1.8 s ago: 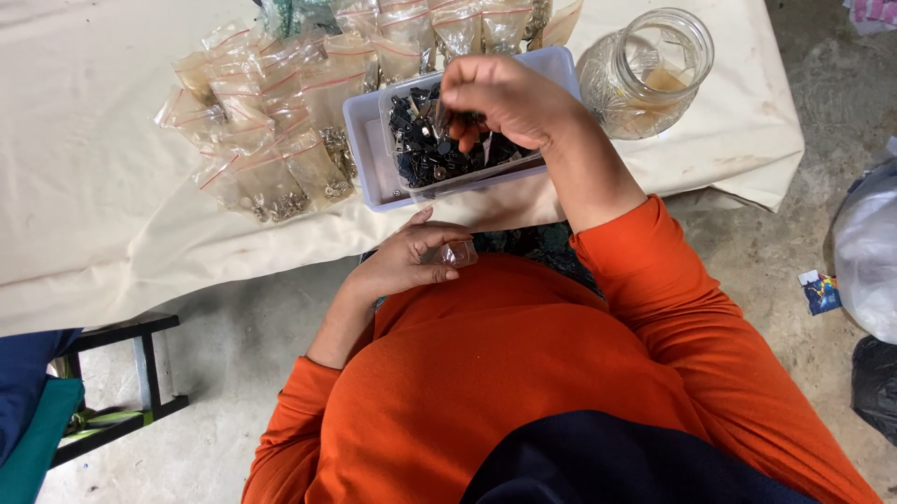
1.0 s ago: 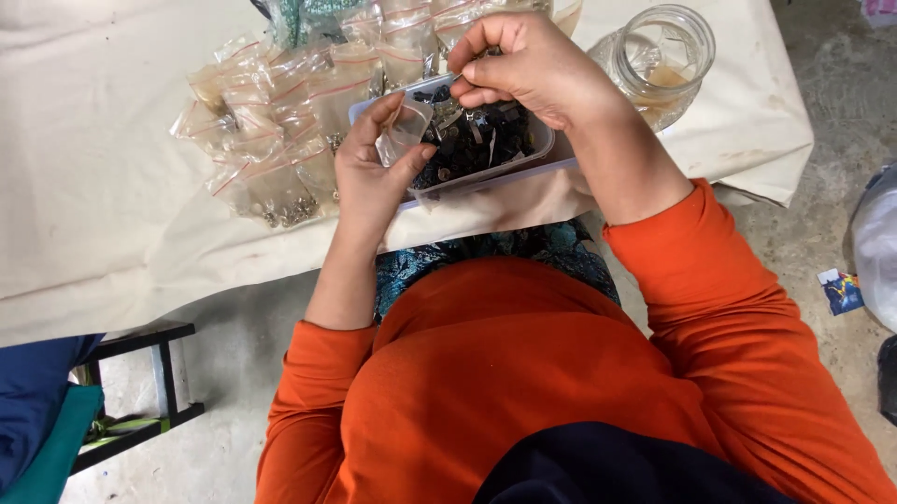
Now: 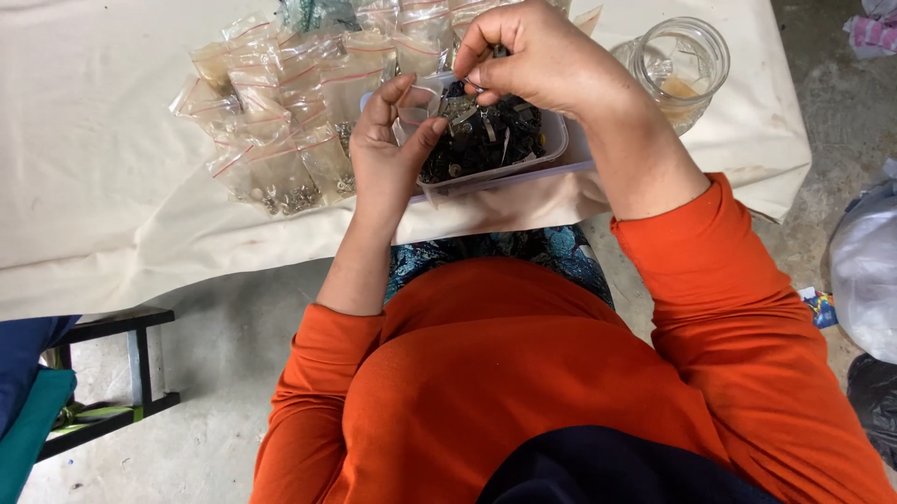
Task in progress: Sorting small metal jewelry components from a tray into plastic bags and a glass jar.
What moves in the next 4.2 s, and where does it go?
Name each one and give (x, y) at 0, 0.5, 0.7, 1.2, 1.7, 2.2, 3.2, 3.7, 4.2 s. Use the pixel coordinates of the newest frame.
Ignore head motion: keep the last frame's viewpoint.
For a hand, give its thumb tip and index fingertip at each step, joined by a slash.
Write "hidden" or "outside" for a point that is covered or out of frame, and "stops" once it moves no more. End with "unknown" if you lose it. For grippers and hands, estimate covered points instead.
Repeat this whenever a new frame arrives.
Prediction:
clear plastic tub of black pieces: (484, 134) (484, 134) (484, 134) (484, 134) (488, 127) (487, 124) (618, 39) (673, 4) (656, 6)
small clear zip bag: (415, 115) (396, 116) (402, 118) (420, 115) hidden hidden hidden hidden hidden
clear plastic pouch: (460, 108) (460, 108) (465, 105) (481, 101) (467, 110) stops
left hand: (441, 120)/(412, 80) (416, 129)/(385, 86) (422, 133)/(393, 87) (443, 130)/(413, 80) (421, 135)/(383, 88) (410, 117)/(385, 100) unknown
right hand: (471, 77)/(460, 76) (484, 143)/(469, 120) (494, 126)/(482, 113) (526, 95)/(514, 87) (540, 116)/(550, 85) (551, 117)/(536, 96) unknown

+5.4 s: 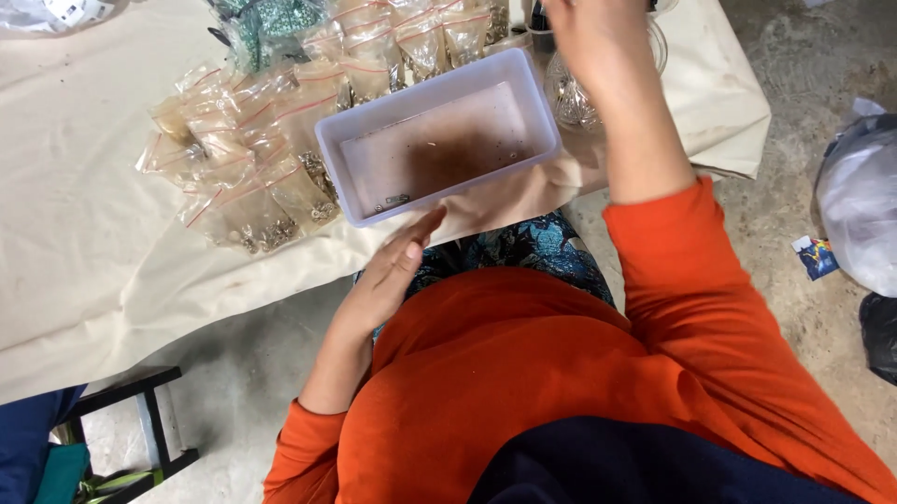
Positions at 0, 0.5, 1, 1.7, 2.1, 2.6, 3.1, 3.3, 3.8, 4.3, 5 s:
left hand: (417, 248)/(443, 212) (452, 266)/(472, 227) (418, 183)/(390, 130) (437, 139)/(417, 101) (451, 156)/(455, 125) (462, 178)/(434, 99) (455, 159)/(430, 105) (463, 167)/(435, 114) (430, 140)/(410, 105) (421, 141)/(424, 152) (434, 154)/(437, 164)

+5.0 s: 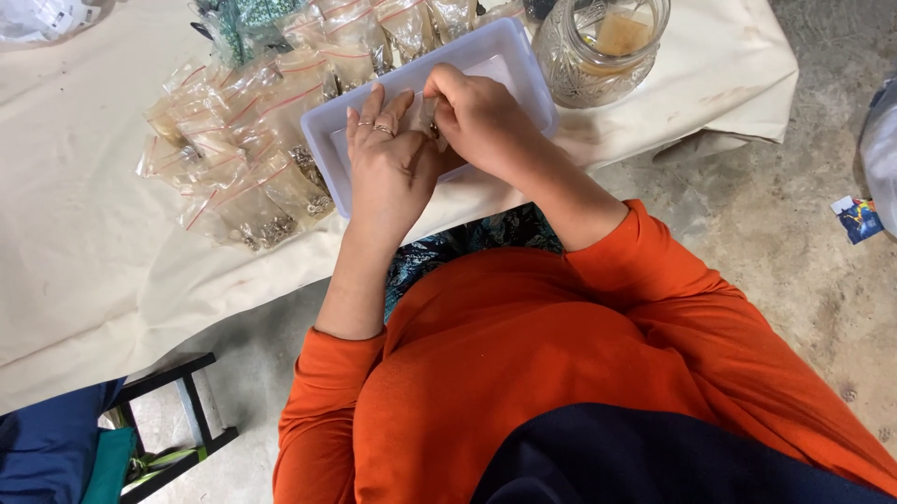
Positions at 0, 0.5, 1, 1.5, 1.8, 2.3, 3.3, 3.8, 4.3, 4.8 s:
small zip bag of silver pieces: (425, 119) (402, 103) (408, 109) (406, 107) (423, 108) (420, 118) (404, 121) (383, 126) (404, 129) (404, 131)
handful of silver jewelry pieces: hidden hidden hidden hidden hidden (439, 110) (449, 95) (457, 92) (442, 94) (414, 89)
left hand: (424, 144)/(428, 155) (401, 153)/(367, 90) (397, 116)/(374, 86) (420, 131)/(328, 66) (428, 146)/(400, 81) (420, 143)/(405, 88) (418, 130)/(396, 82) (399, 134)/(376, 92) (415, 142)/(400, 95) (412, 137)/(401, 91)
right hand: (448, 105)/(432, 93) (437, 86)/(428, 67) (435, 87)/(424, 91) (443, 76)/(434, 77) (441, 71)/(431, 73) (429, 81)/(422, 82) (450, 64)/(435, 64) (454, 63)/(439, 68) (416, 77)/(409, 85) (390, 66)/(385, 68)

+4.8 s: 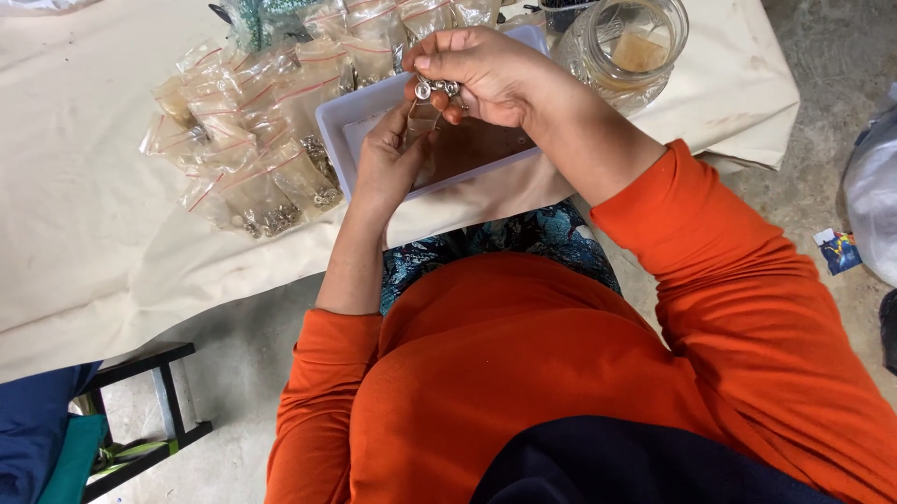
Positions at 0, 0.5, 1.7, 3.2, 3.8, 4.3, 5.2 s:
small zip bag of silver pieces: (421, 129) (419, 126) (419, 128) (421, 130) (358, 127) (137, 200) (179, 166)
handful of silver jewelry pieces: (437, 88) (438, 88) (453, 102) hidden hidden hidden (518, 238)
left hand: (428, 136)/(422, 89) (429, 133)/(425, 89) (430, 131)/(425, 92) (432, 134)/(431, 102) (364, 126)/(341, 90) (148, 185)/(113, 176) (134, 130)/(52, 134)
right hand: (416, 63)/(410, 65) (414, 62)/(410, 67) (412, 92)/(419, 96) (408, 89)/(413, 97) (431, 175)/(427, 182) (435, 176)/(433, 188) (493, 225)/(490, 228)

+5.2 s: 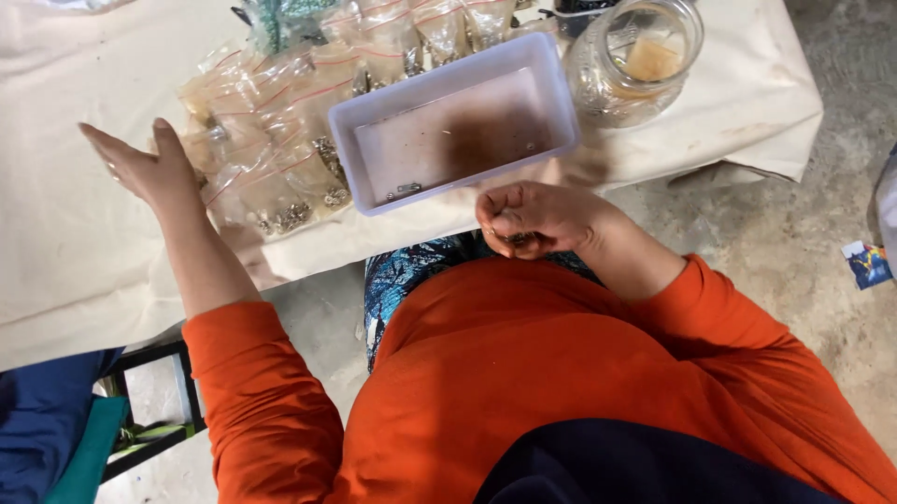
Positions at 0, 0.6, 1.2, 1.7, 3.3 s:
handful of silver jewelry pieces: (521, 239) (590, 248) (628, 248) (637, 241) (628, 238)
left hand: (158, 123)/(83, 125) (699, 60)/(630, 87) (731, 74)/(646, 93) (680, 74)/(637, 86) unknown
right hand: (496, 225)/(494, 229) (579, 233)/(571, 236) (618, 231)/(613, 235) (632, 225)/(625, 226) (620, 219)/(611, 224)

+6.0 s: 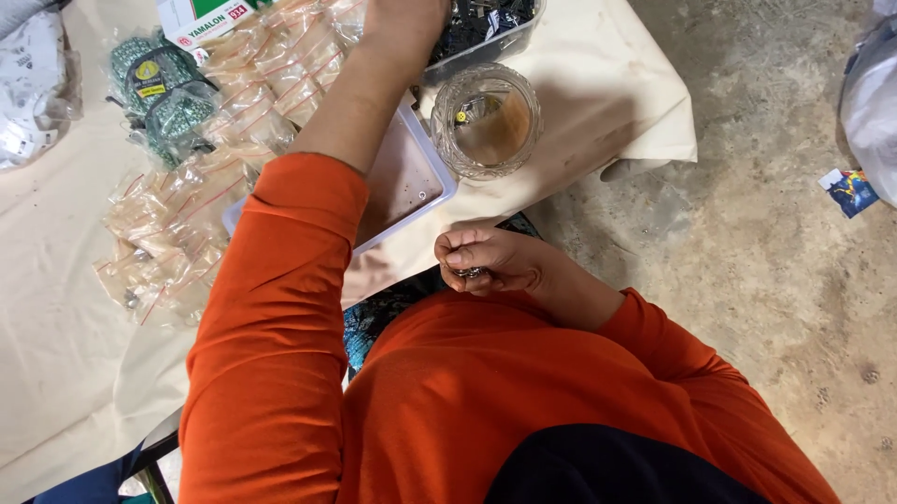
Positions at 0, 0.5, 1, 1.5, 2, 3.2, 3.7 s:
clear plastic pouch: hidden hidden hidden (296, 195) (283, 216) (238, 233) (256, 241)
handful of silver jewelry pieces: (469, 272) (471, 271) (483, 261) (421, 233) (356, 204) hidden hidden
right hand: (446, 261)/(451, 261) (447, 261)/(450, 262) (461, 249)/(460, 249) (399, 221)/(399, 213) (330, 191)/(324, 194) (332, 176)/(330, 179) (358, 172)/(343, 175)

